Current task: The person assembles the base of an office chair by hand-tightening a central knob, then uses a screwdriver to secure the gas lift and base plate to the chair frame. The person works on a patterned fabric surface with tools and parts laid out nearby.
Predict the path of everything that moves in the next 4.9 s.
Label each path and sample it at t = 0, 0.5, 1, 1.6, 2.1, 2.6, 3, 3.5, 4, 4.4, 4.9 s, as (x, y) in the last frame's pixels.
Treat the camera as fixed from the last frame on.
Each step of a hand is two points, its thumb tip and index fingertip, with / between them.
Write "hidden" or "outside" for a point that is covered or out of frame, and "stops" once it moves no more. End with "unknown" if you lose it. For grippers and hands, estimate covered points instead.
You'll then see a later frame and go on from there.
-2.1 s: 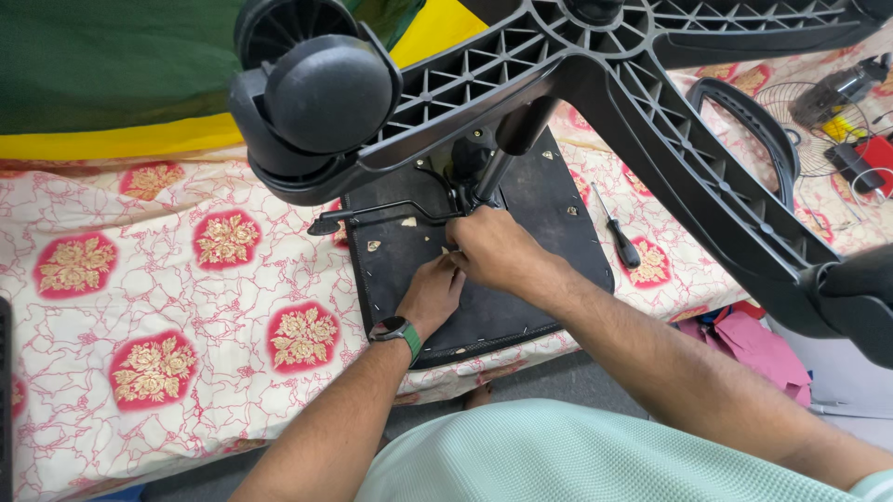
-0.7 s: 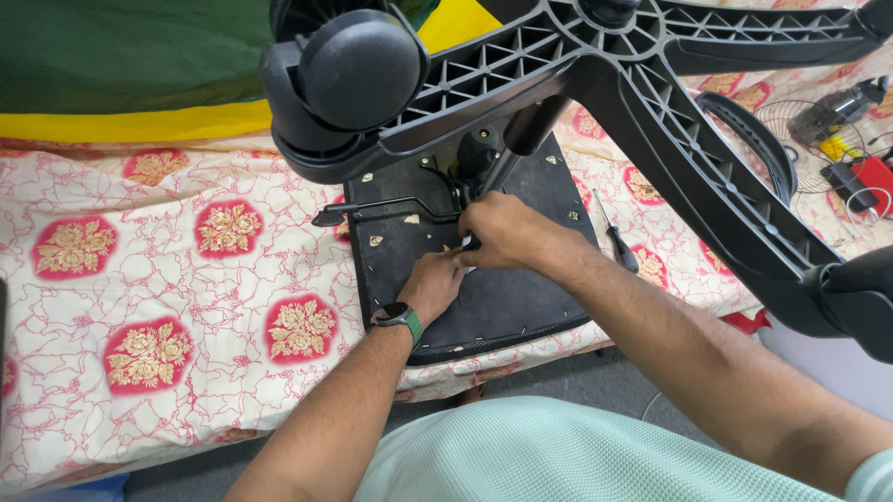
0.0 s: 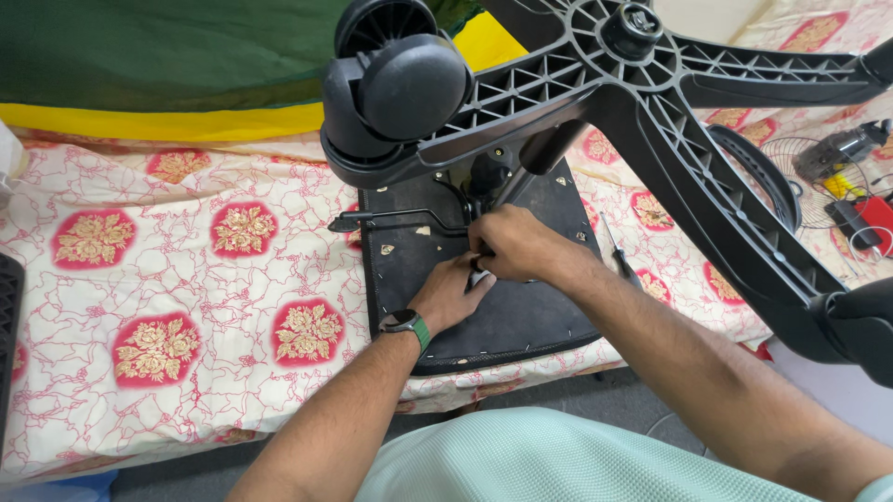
left hand: (492, 277)/(481, 269) (491, 278)/(485, 273) (494, 272)/(482, 268) (497, 271)/(483, 263) (492, 267)/(482, 263) (496, 271)/(481, 266) (477, 276)/(478, 272) (476, 279)/(477, 278) (460, 286)/(464, 278) (462, 279)/(458, 278) (461, 283)/(459, 273)
right hand: (485, 264)/(484, 251) (473, 274)/(480, 255) (474, 257)/(493, 248) (475, 242)/(509, 257) (489, 263)/(478, 251) (473, 248)/(500, 243) (484, 264)/(480, 257) (465, 244)/(501, 267) (492, 266)/(471, 251) (474, 253)/(472, 251) (463, 251)/(487, 257)

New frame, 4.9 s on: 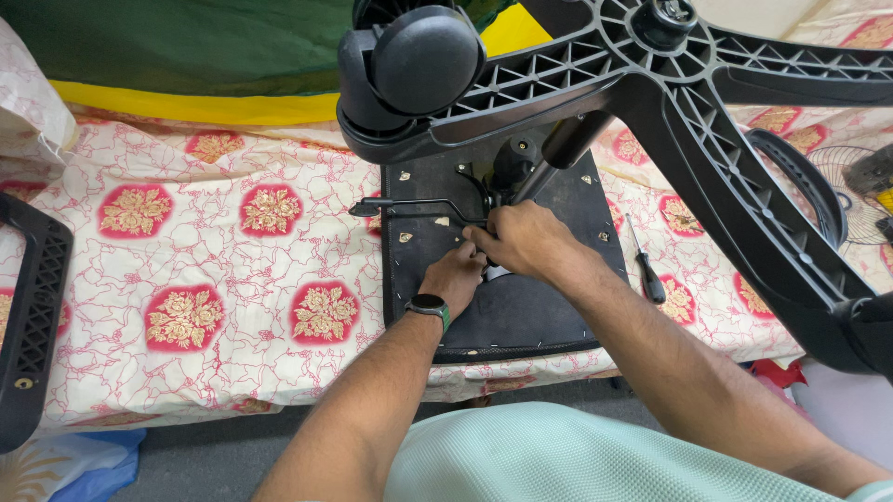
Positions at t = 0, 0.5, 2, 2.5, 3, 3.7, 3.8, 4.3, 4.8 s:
right hand: (480, 238)/(504, 247) (486, 250)/(483, 216) (490, 255)/(478, 228) (484, 234)/(489, 224) (508, 244)/(485, 217) (484, 220)/(501, 217) (482, 225)/(486, 204) (481, 244)/(473, 213) (464, 253)/(448, 214)

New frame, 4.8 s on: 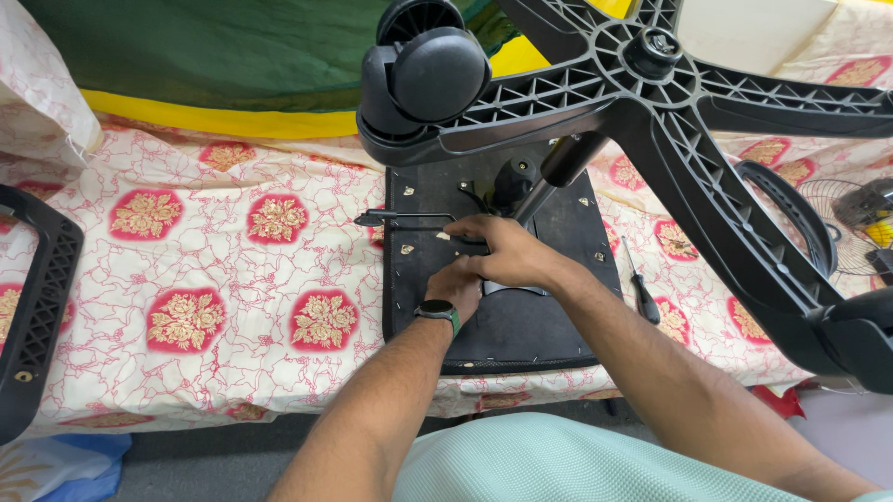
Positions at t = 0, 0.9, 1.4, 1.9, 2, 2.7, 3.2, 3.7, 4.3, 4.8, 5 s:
right hand: (465, 266)/(450, 228) (490, 257)/(490, 228) (478, 248)/(487, 234) (475, 250)/(490, 231) (480, 245)/(482, 226) (480, 247)/(477, 231) (464, 252)/(466, 240) (472, 241)/(485, 207) (468, 229)/(475, 209) (476, 235)/(479, 212) (481, 231)/(486, 210)

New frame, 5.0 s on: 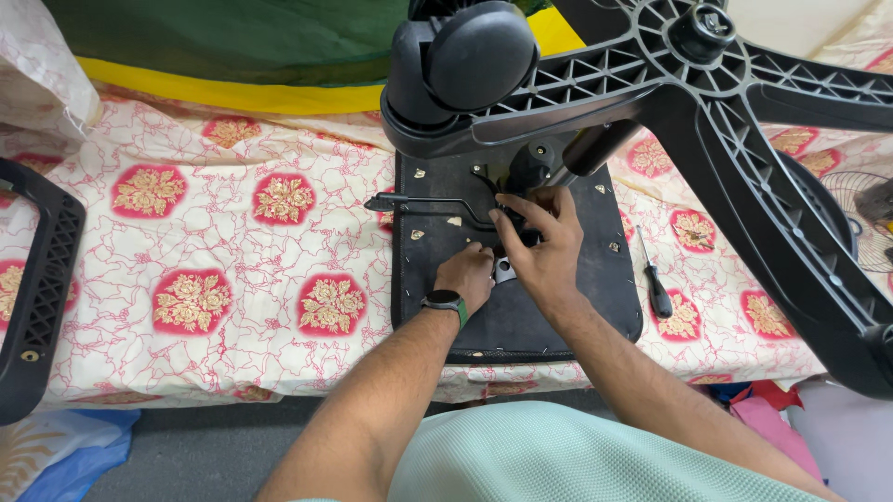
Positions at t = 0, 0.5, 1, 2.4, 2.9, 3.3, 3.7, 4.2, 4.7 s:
right hand: (497, 216)/(504, 194) (500, 232)/(512, 211) (504, 236)/(514, 215) (508, 227)/(513, 208) (520, 228)/(520, 197) (516, 225)/(517, 203) (512, 226)/(513, 205) (516, 224)/(516, 201) (522, 223)/(518, 197)

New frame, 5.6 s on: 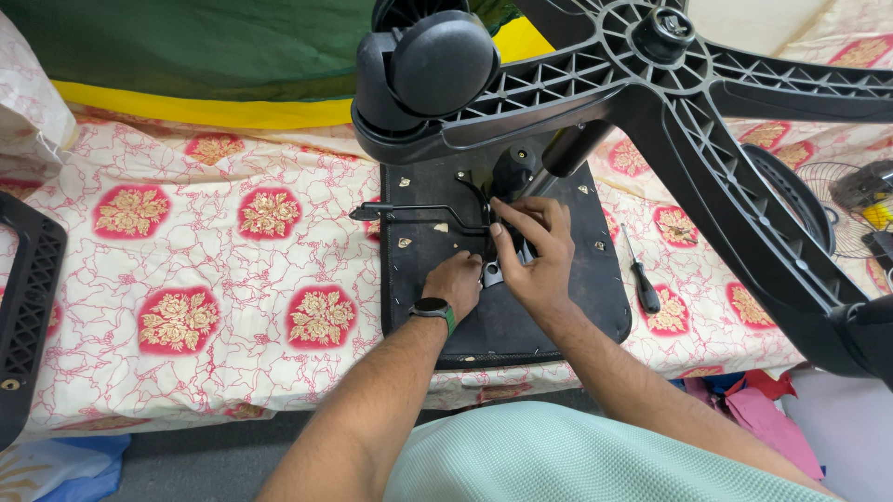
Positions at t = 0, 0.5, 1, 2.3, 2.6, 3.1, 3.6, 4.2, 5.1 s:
left hand: (477, 281)/(475, 268) (477, 283)/(473, 270) (472, 292)/(463, 260) (471, 305)/(457, 256) (471, 305)/(459, 256) (472, 305)/(459, 256) (473, 304)/(459, 254) (473, 303)/(460, 254) (495, 268)/(486, 275)
right hand: (498, 228)/(497, 205) (495, 228)/(494, 208) (493, 229)/(496, 207) (522, 232)/(514, 204) (506, 231)/(511, 216) (508, 232)/(513, 213) (510, 230)/(514, 209) (515, 222)/(514, 194) (496, 237)/(482, 211)

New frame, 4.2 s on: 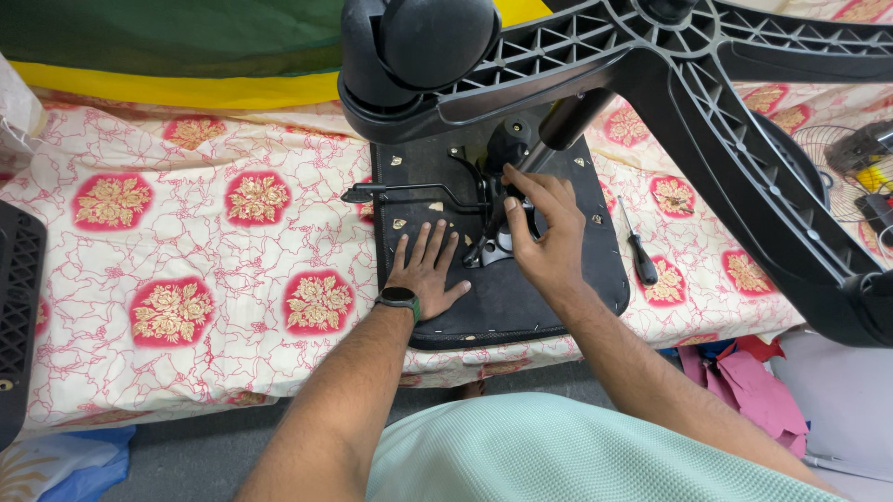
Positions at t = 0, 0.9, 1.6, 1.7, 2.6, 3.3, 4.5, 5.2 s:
black-handled screwdriver: (497, 220) (501, 223) (504, 216) (504, 219) (502, 214) (510, 205) (510, 209) (514, 215)
left hand: (468, 284)/(452, 234) (489, 248)/(480, 255) (482, 254)/(483, 250) (483, 256)/(482, 252) (481, 255)/(481, 257) (482, 253)/(482, 255) stops
right hand: (509, 200)/(506, 170) (489, 216)/(473, 189) (493, 212)/(498, 178) (499, 203)/(503, 178) (496, 201)/(496, 176) (498, 200)/(510, 170) (513, 197)/(511, 175) (526, 218)/(499, 175)

